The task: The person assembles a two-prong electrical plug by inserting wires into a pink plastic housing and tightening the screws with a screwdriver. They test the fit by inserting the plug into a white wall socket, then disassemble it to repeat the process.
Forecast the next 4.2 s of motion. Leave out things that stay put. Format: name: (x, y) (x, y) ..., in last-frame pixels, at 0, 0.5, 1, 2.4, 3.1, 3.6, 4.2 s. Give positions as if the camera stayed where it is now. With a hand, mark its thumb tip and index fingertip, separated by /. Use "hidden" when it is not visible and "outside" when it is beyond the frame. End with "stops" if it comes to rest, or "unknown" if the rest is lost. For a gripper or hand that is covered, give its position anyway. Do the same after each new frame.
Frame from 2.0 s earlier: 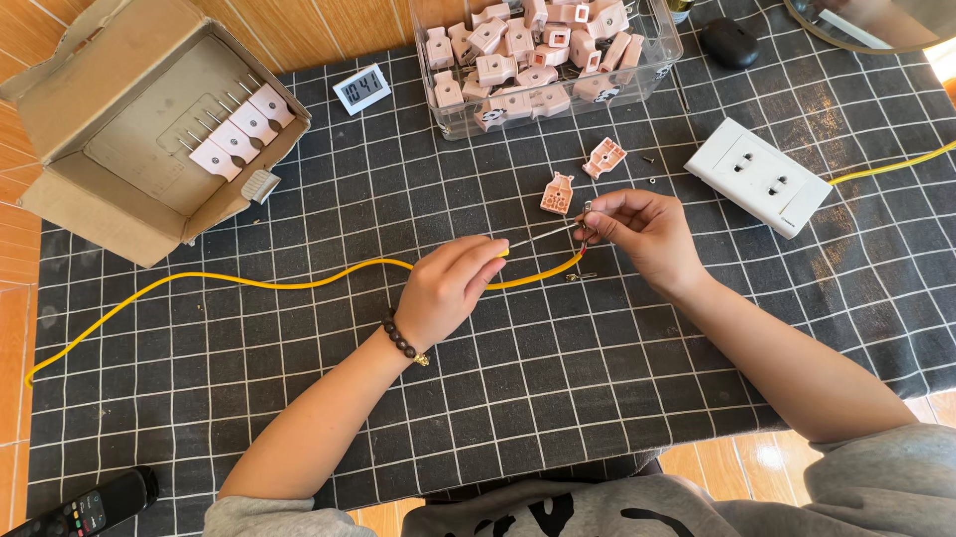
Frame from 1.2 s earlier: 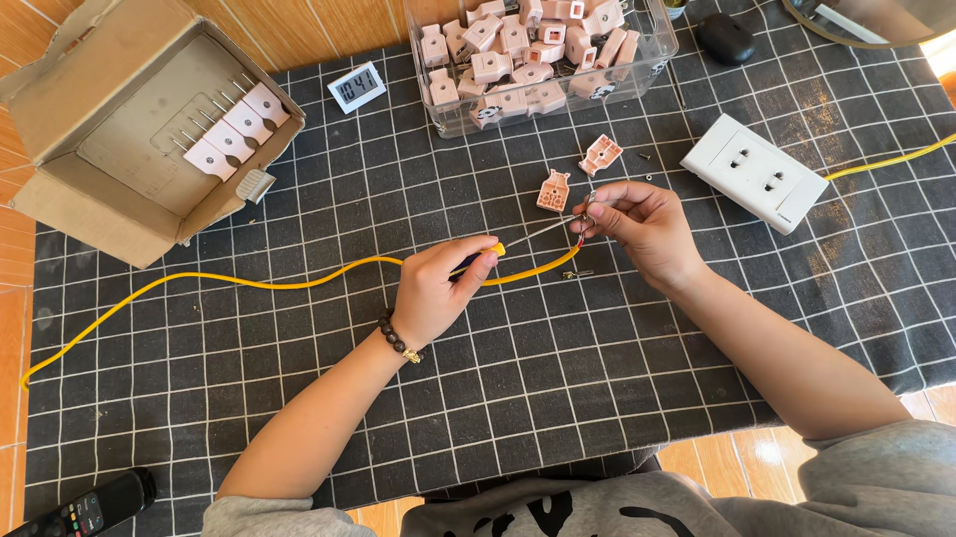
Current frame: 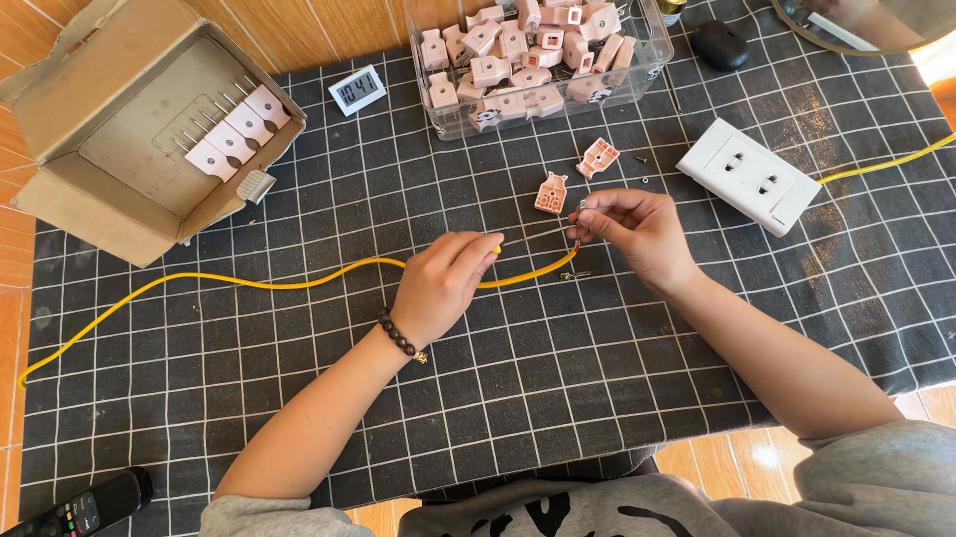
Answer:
yellow-handled screwdriver: (497, 246) (512, 283) (512, 285) (501, 272) (497, 268) (503, 276) (506, 281)
metal plug prong: (580, 216) (586, 212) (578, 200) (577, 201) (554, 172) (566, 184) (572, 189)
metal plug prong: (575, 274) (575, 274) (575, 274) (575, 274) (579, 273) (571, 233) (575, 223)
left hand: (493, 253)/(503, 238) (514, 286)/(512, 274) (505, 286)/(508, 275) (493, 272)/(498, 261) (496, 266)/(498, 258) (501, 274)/(505, 267) (505, 281)/(509, 272)
right hand: (580, 214)/(579, 208) (594, 206)/(587, 208) (587, 210)/(581, 206) (593, 219)/(582, 223) (570, 304)/(563, 271) (570, 245)/(565, 233) (576, 235)/(578, 221)

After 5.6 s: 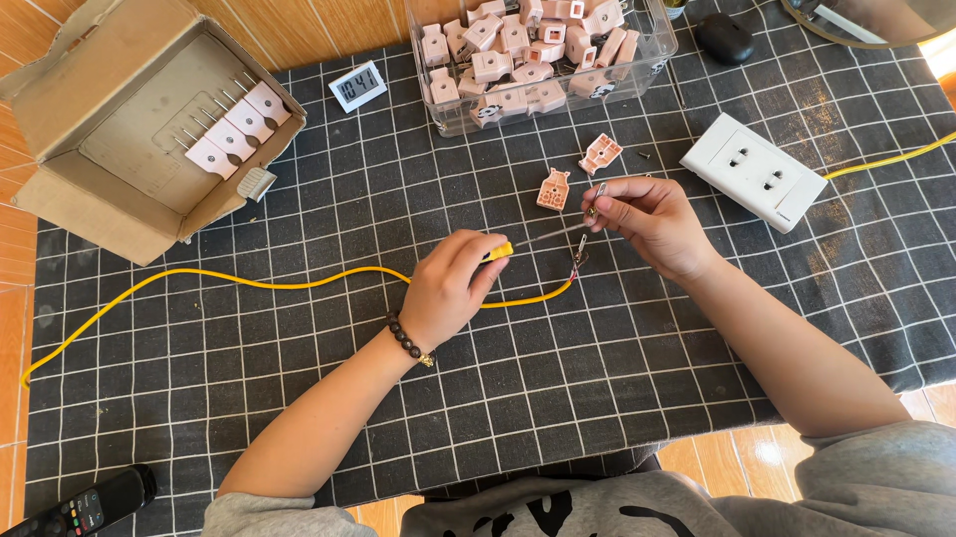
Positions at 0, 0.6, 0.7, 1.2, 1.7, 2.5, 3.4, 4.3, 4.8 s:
yellow-handled screwdriver: (509, 248) (504, 244) (504, 246) (505, 246) (503, 247) (501, 248) (485, 234) stops
metal plug prong: (581, 248) (581, 248) (581, 248) (581, 248) (581, 248) (581, 248) (581, 248) (553, 194) (565, 203)
left hand: (503, 257)/(507, 240) (493, 252)/(502, 236) (493, 255)/(505, 240) (487, 249)/(500, 240) (484, 251)/(495, 241) (482, 243)/(492, 238) (474, 245)/(480, 228) (519, 278)/(528, 267) (524, 282)/(536, 270)

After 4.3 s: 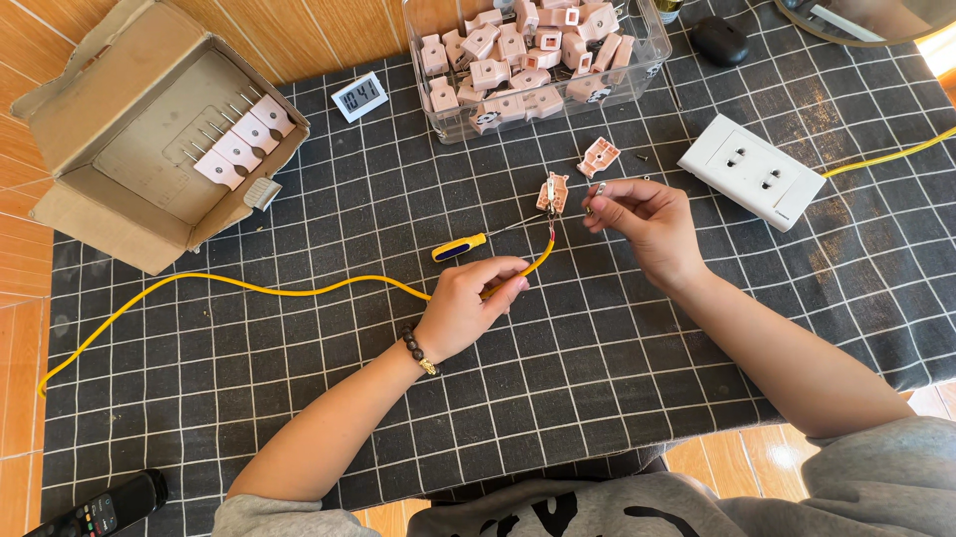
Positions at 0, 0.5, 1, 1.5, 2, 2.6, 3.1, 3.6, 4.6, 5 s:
yellow-handled screwdriver: (484, 237) (484, 237) (484, 237) (484, 237) (484, 237) (484, 234) (499, 235) (498, 245) (501, 244) (502, 253)
metal plug prong: (551, 197) (563, 205) (568, 217) (565, 222) (562, 213) (573, 191) (573, 205) (573, 209) stops
metal plug prong: (593, 198) (588, 202) (580, 217) (578, 219) (578, 225) (588, 204) (583, 209) (582, 212) (574, 226) (575, 228)
left hand: (519, 280)/(527, 268) (524, 283)/(535, 271) (527, 287)/(539, 277) (523, 284)/(537, 275) (524, 287)/(535, 275) (466, 252)/(474, 222) (485, 241)/(487, 227) (482, 246)/(489, 243) (485, 254)/(501, 250) (492, 270)/(510, 264)
right hand: (594, 199)/(592, 190) (592, 203)/(585, 196) (582, 216)/(579, 210) (585, 216)/(577, 214) (579, 227)/(571, 224) (597, 204)/(586, 201) (590, 210)/(579, 206) (587, 213)/(577, 209) (575, 229)/(573, 223) (577, 230)/(573, 226)

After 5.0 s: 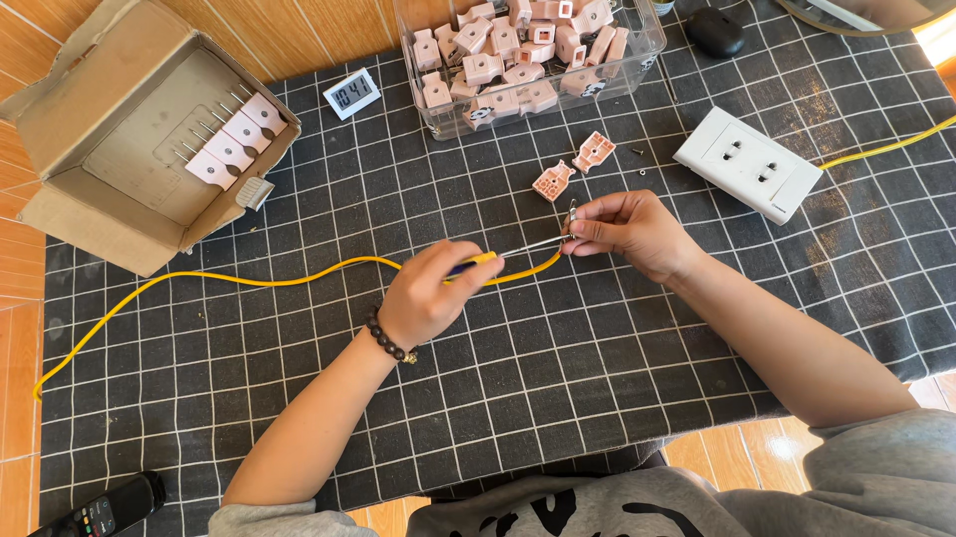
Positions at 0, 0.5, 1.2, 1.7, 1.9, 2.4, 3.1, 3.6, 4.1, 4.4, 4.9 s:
yellow-handled screwdriver: (493, 255) (483, 236) (464, 221) stops
yellow cable: (308, 279) (307, 279) (314, 281) (306, 279) (306, 279) (305, 285) (314, 297) stops
metal plug prong: (572, 210) hidden hidden (524, 182) (520, 179) (528, 182) (546, 200) (541, 186) (553, 204) (557, 211) (556, 218)
metal plug prong: (571, 225) (567, 220) (569, 217) (528, 187) (524, 183) (534, 180) (552, 194) (546, 182) (562, 201) (564, 209) (569, 217)
pink plug housing half: (553, 180) (553, 180) (553, 180) (553, 180) (553, 180) (563, 198) (574, 224) (574, 218) (566, 223) stops
left hand: (486, 269)/(505, 263) (474, 242)/(486, 222) (514, 287)/(518, 275) (499, 267)/(491, 264) (496, 266)/(490, 263) (505, 270)/(500, 268) (514, 279)/(524, 271) (514, 277)/(533, 256) (514, 281)/(538, 263) (510, 285)/(539, 270) (509, 288)/(539, 276)
right hand: (572, 228)/(569, 224) (569, 225)/(566, 221) (572, 222)/(567, 216) (608, 202)/(600, 165) (595, 213)/(588, 165) (568, 231)/(559, 203) (561, 238)/(560, 215) (570, 219)/(555, 198) (564, 239)/(549, 202) (554, 241)/(546, 206) (556, 234)/(550, 216)

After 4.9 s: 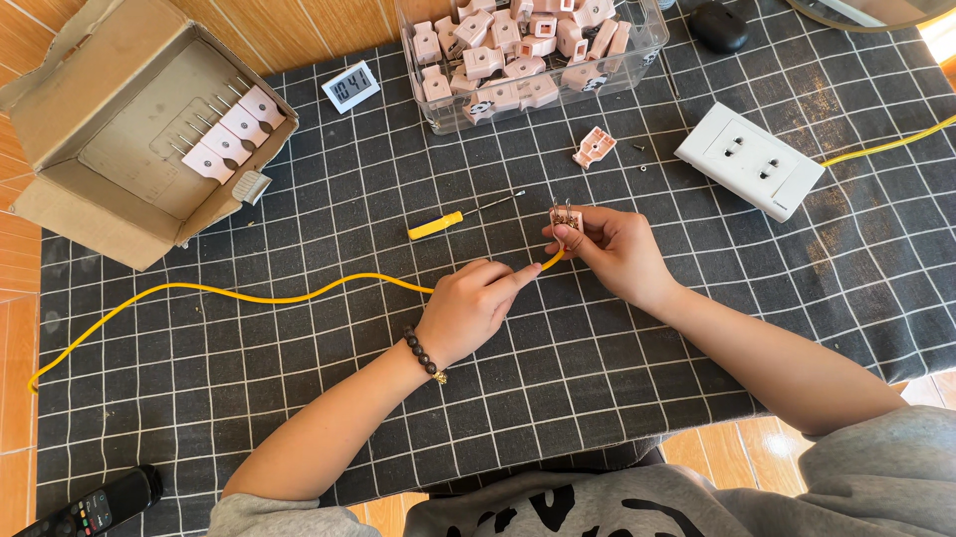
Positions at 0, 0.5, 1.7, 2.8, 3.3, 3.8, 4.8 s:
pink plug housing half: (566, 225) (567, 228) (567, 229) (562, 231) (560, 240) (557, 233) (539, 244)
pink plug housing half: (595, 146) (595, 146) (604, 140) (545, 233) (551, 229) (548, 233) (533, 243)
left hand: (508, 284)/(538, 271) (517, 294)/(542, 275) (580, 171)/(599, 150) (546, 267)/(545, 231) (544, 254)/(562, 225) (539, 256)/(560, 225) (536, 239)/(534, 226)
right hand: (556, 229)/(549, 211) (564, 217)/(545, 208) (564, 221)/(547, 222) (547, 222)/(533, 214) (553, 231)/(538, 222) (555, 247)/(532, 211) (596, 180)/(609, 136)

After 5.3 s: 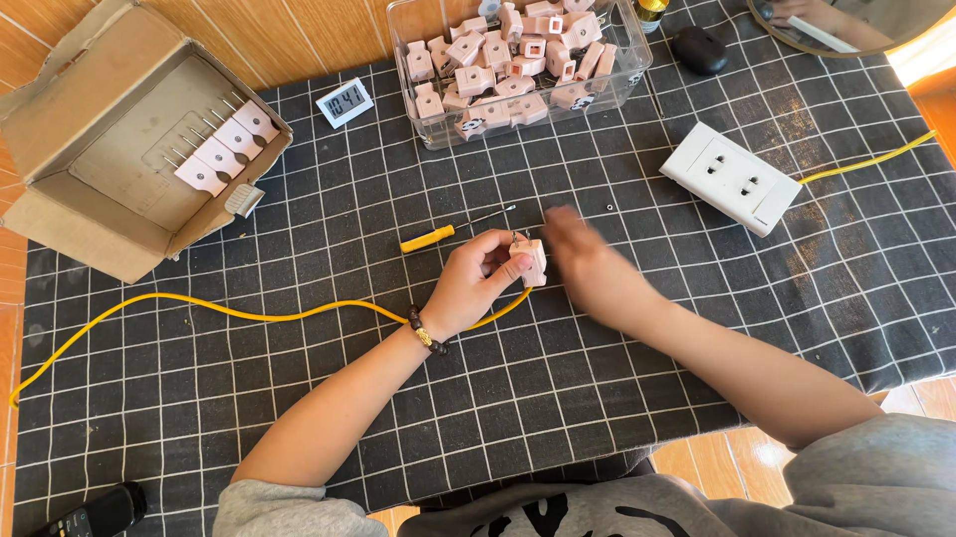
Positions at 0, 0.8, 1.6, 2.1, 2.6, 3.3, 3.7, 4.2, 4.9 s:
pink plug housing half: (533, 261) (527, 256) (521, 250) (523, 250) (529, 251) (527, 251) (531, 257) (539, 266) (570, 208)
pink plug housing half: (526, 263) (521, 257) (515, 252) (517, 250) (525, 247) (532, 247) (537, 251) (545, 260) (576, 204)
small dark screw: hidden (551, 228) (552, 225) (522, 258) hidden hidden hidden hidden hidden
small silver nut: (609, 207) (609, 207) (609, 207) (609, 207) (609, 207) (607, 208) (577, 222) hidden hidden
left hand: (530, 258)/(530, 244) (525, 252)/(525, 241) (520, 242)/(517, 234) (519, 245)/(518, 231) (521, 252)/(522, 236) (517, 249)/(522, 232) (518, 252)/(525, 234) (527, 261)/(534, 242) (440, 244)/(451, 216)
right hand: (565, 268)/(547, 237) (558, 240)/(557, 235) (560, 227)/(562, 225) (528, 261)/(529, 257) (530, 263)/(535, 222) (617, 216)/(615, 208) (580, 217)/(578, 215) (546, 250)/(534, 261) (561, 220)/(562, 208)

